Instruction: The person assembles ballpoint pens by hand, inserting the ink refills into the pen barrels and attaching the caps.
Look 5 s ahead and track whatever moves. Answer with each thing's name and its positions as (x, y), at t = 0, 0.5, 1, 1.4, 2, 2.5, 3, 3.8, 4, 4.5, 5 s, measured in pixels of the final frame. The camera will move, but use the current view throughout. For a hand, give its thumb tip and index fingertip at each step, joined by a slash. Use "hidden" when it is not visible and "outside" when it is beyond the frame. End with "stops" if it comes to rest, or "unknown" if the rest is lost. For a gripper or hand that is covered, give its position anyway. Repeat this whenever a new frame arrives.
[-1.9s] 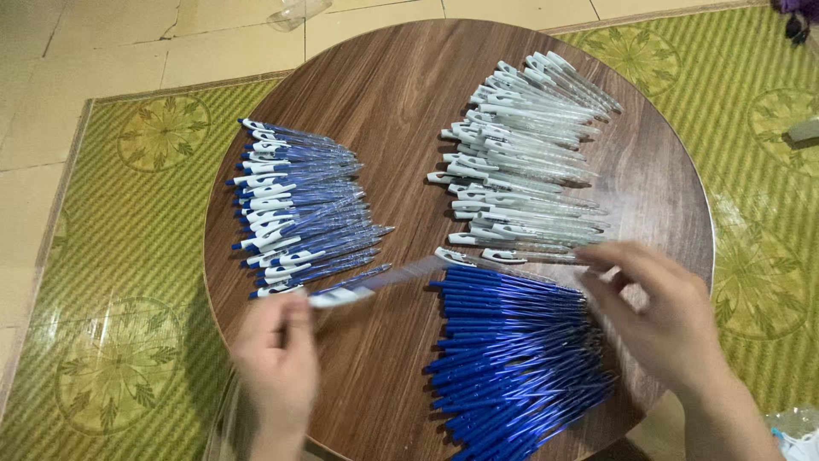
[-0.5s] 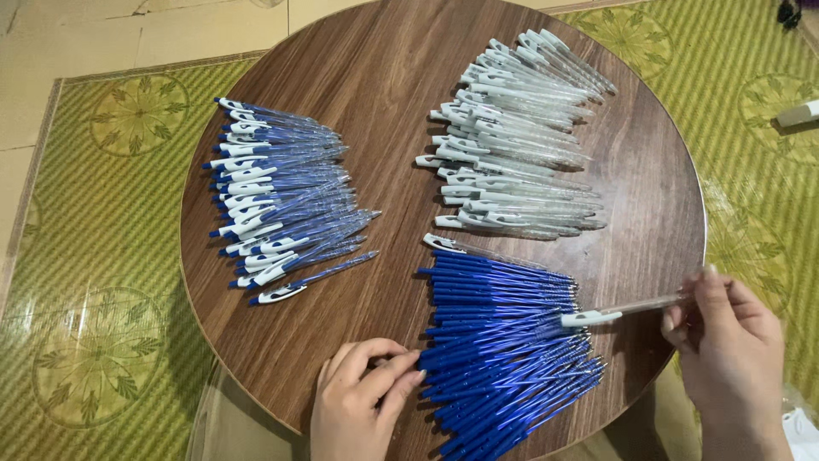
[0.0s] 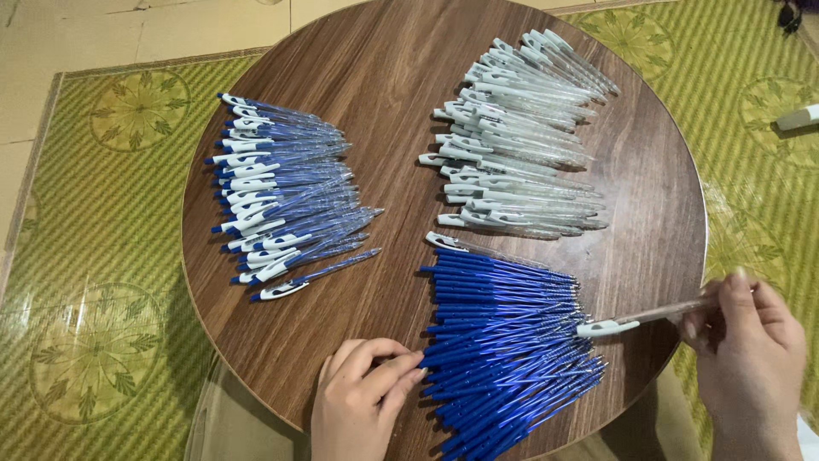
clear pen barrel with white clip: (646, 316) (632, 318) (648, 313) (628, 311) (481, 370) (292, 262) hidden hidden hidden hidden hidden
blue ink refill: hidden (493, 342) (485, 344) (487, 348) (473, 370) (292, 262) hidden hidden hidden hidden hidden
clear pen barrel with white clip: hidden hidden hidden hidden hidden (546, 223) (665, 267) (615, 256) (565, 251) (499, 258) (380, 225)
blue ink refill: hidden hidden hidden hidden hidden hidden (502, 261) (495, 255) (500, 256) (488, 260) (378, 226)
left hand: (420, 369)/(422, 356) (420, 368)/(422, 357) (408, 365)/(411, 357) (411, 369)/(414, 361) (402, 355)/(407, 395) (219, 286)/(225, 290) (254, 295)/(241, 284) (442, 264)/(441, 246) (445, 267)/(447, 252) (423, 269)/(424, 268) (301, 242)/(313, 248)
right hand: (732, 273)/(715, 296) (710, 274)/(692, 297) (740, 273)/(713, 297) (712, 270)/(687, 285) (566, 393)/(545, 379) (582, 240)/(606, 231) (755, 255)/(744, 272) (689, 242)/(678, 253) (639, 236)/(626, 242) (573, 241)/(563, 247) (534, 246)/(523, 224)

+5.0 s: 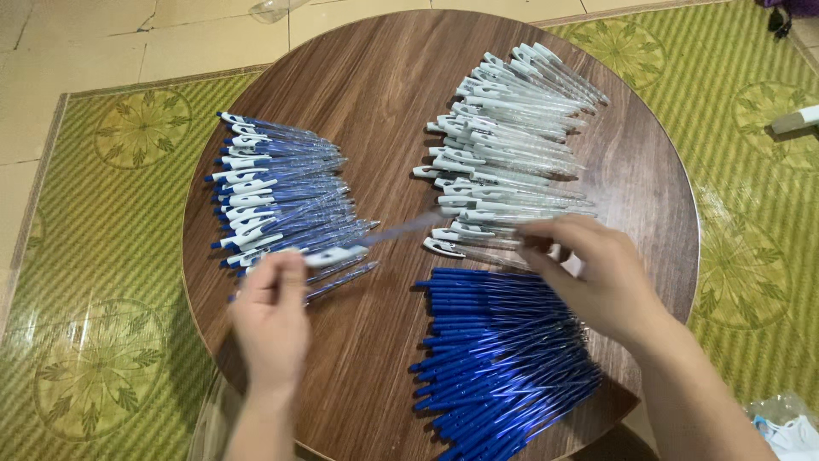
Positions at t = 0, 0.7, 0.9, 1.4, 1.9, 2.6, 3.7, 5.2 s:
clear pen barrel with white clip: (481, 256) (637, 200) (672, 268) (579, 261) (637, 263) (517, 250) (292, 226) hidden
blue ink refill: hidden (500, 273) (500, 273) (503, 272) (505, 270) (478, 258) (292, 226) hidden
clear pen barrel with white clip: hidden (490, 237) (490, 237) (490, 237) (490, 237) (490, 237) (488, 236) (605, 258)
left hand: (296, 257)/(308, 263) (331, 283)/(332, 267) (415, 285)/(415, 268) (427, 281)/(445, 270) (430, 285)/(443, 267) (414, 282)/(410, 272) (229, 261)/(229, 278) (416, 290)/(419, 279)
right hand: (525, 256)/(513, 235) (690, 226)/(693, 228) (741, 244)/(728, 269) (628, 230)/(618, 251) (704, 229)/(696, 252) (575, 217)/(562, 235) (532, 251)/(545, 244) (681, 219)/(672, 245)

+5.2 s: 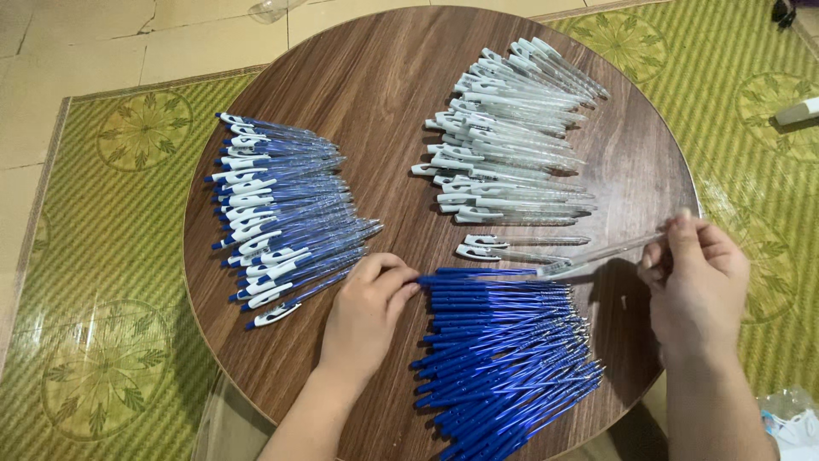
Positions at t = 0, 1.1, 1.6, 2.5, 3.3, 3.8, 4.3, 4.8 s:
clear pen barrel with white clip: (604, 252) (452, 296) (284, 220) hidden hidden hidden hidden hidden
blue ink refill: (486, 278) (447, 296) (283, 220) hidden hidden hidden hidden hidden
clear pen barrel with white clip: (514, 256) (514, 256) (514, 252) (655, 249) (595, 235) (564, 238) (574, 225) (480, 298)
blue ink refill: hidden (483, 276) (483, 276) (489, 278) (466, 266) (474, 272) (433, 258) (455, 300)
left hand: (415, 286)/(418, 275) (371, 272)/(378, 315) (199, 236)/(207, 269) (425, 289)/(424, 272) (408, 294)/(409, 273) (404, 292)/(405, 287) (361, 280)/(359, 278) (384, 311)/(371, 294)
right hand: (680, 212)/(671, 238) (538, 311)/(527, 305) (565, 267)/(572, 252) (760, 220)/(738, 236) (674, 203)/(664, 220) (632, 196)/(625, 213) (672, 203)/(664, 208) (582, 310)/(570, 292)

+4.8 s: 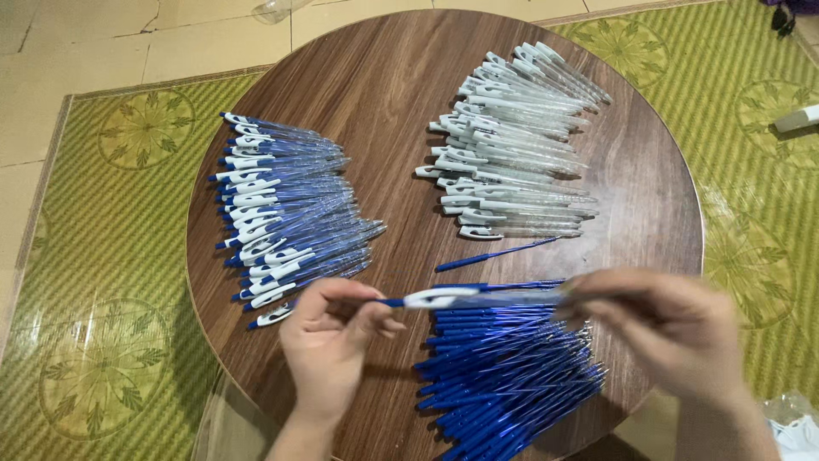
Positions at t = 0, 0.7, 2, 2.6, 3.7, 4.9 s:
clear pen barrel with white clip: (484, 298) (483, 327) hidden hidden hidden hidden
blue ink refill: (458, 301) (478, 329) hidden hidden hidden hidden
clear pen barrel with white clip: (520, 232) (520, 232) (642, 239) (634, 240) (409, 246) hidden
blue ink refill: (500, 252) (500, 252) (500, 252) (497, 262) (404, 247) hidden
clear pen barrel with white clip: hidden hidden hidden hidden (523, 223) (643, 280)
left hand: (388, 311)/(375, 294) (409, 356)/(413, 358) (422, 278)/(426, 262) (432, 275)/(428, 272) (324, 253)/(332, 263) (429, 294)/(437, 271)
right hand: (585, 312)/(573, 294) (556, 275)/(565, 343) (725, 207)/(722, 218) (709, 212)/(706, 221) (554, 247)/(545, 214) (746, 262)/(720, 279)

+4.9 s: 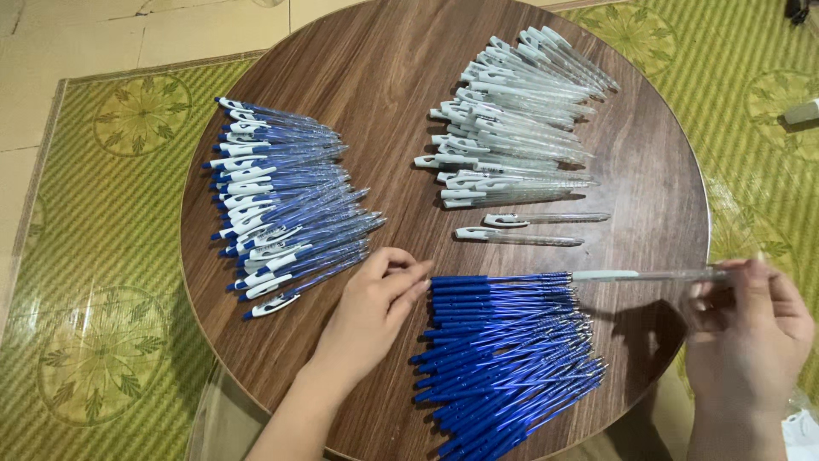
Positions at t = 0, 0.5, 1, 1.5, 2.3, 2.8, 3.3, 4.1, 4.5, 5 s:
clear pen barrel with white clip: (646, 275) (633, 268) (633, 258) (623, 257) (527, 292) (463, 314) (422, 275) (357, 214) stops
blue ink refill: (499, 277) (497, 278) (494, 274) (493, 276) (514, 296) (458, 314) (418, 274) (357, 214) stops
clear pen barrel with white clip: (517, 237) (517, 237) (517, 237) (517, 237) (517, 237) (517, 237) (518, 234) (617, 253) (547, 248) (494, 263)
blue ink refill: hidden hidden hidden hidden hidden hidden (494, 277) (496, 273) (472, 277) (471, 268)
left hand: (426, 287)/(435, 264) (429, 292)/(436, 275) (428, 287)/(435, 279) (424, 285)/(430, 277) (445, 320)/(450, 313) (378, 319)/(389, 340) (214, 232)/(214, 230) (419, 286)/(433, 267) (416, 277)/(422, 265) (396, 284)/(406, 288)
right hand: (754, 258)/(726, 275) (718, 245)/(699, 259) (713, 235)/(699, 248) (700, 231)/(687, 244) (608, 268)/(588, 269) (544, 332)/(535, 270) (569, 249)/(572, 243) (690, 226)/(679, 237) (611, 214)/(601, 229) (562, 233)/(554, 243)

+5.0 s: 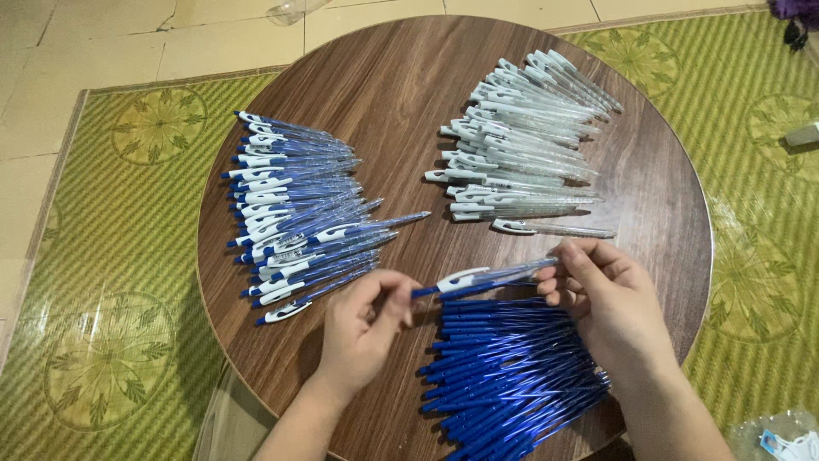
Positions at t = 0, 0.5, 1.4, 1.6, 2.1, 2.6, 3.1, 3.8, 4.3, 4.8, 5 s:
clear pen barrel with white clip: (502, 274) (468, 309) hidden hidden hidden hidden hidden hidden hidden hidden hidden
blue ink refill: (479, 279) (464, 309) hidden hidden hidden hidden hidden hidden hidden hidden hidden
clear pen barrel with white clip: (553, 229) (553, 229) (553, 229) (553, 229) (545, 231) (663, 265) (614, 262) (373, 239) hidden hidden hidden
blue ink refill: hidden hidden (504, 291) (504, 291) (504, 291) (504, 287) (505, 287) (368, 241) hidden hidden hidden
bunch of clear pen barrels: hidden hidden hidden hidden hidden hidden hidden (519, 206) (514, 208) (506, 228) (521, 246)
left hand: (408, 291)/(417, 296) (400, 293)/(405, 307) (363, 237)/(354, 232) (364, 234)/(352, 228) (296, 264)/(284, 248) (436, 300)/(435, 290) (440, 300)/(443, 292) (280, 256)/(288, 258) (240, 238)/(234, 233) (391, 270)/(394, 248) (439, 285)/(443, 267)
right hand: (568, 246)/(560, 255) (544, 325)/(532, 314) (661, 312)/(655, 285) (661, 305)/(649, 284) (592, 241)/(591, 233) (757, 231)/(730, 262) (691, 217)/(674, 244) (540, 290)/(541, 246) (548, 237)/(560, 202) (551, 250)/(544, 231) (577, 266)/(570, 240)

